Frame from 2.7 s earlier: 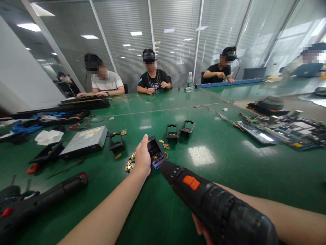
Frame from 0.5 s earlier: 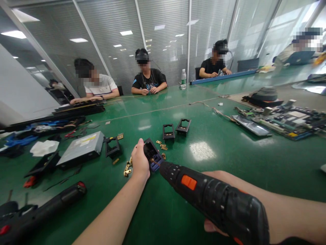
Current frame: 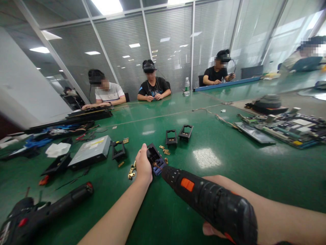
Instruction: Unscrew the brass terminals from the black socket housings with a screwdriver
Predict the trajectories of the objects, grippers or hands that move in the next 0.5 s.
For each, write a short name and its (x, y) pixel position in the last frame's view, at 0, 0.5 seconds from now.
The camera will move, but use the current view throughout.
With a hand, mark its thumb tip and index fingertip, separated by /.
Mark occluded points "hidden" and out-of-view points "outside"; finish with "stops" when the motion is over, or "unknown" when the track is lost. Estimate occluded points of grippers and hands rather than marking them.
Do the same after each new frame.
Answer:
right hand: outside/(200, 215) (215, 233)/(216, 213)

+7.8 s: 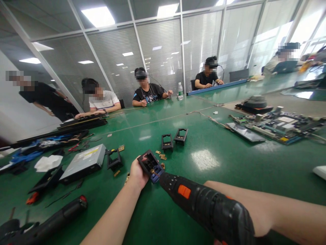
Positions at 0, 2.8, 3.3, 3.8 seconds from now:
black and orange cordless screwdriver: (207, 210) hidden hidden (209, 185)

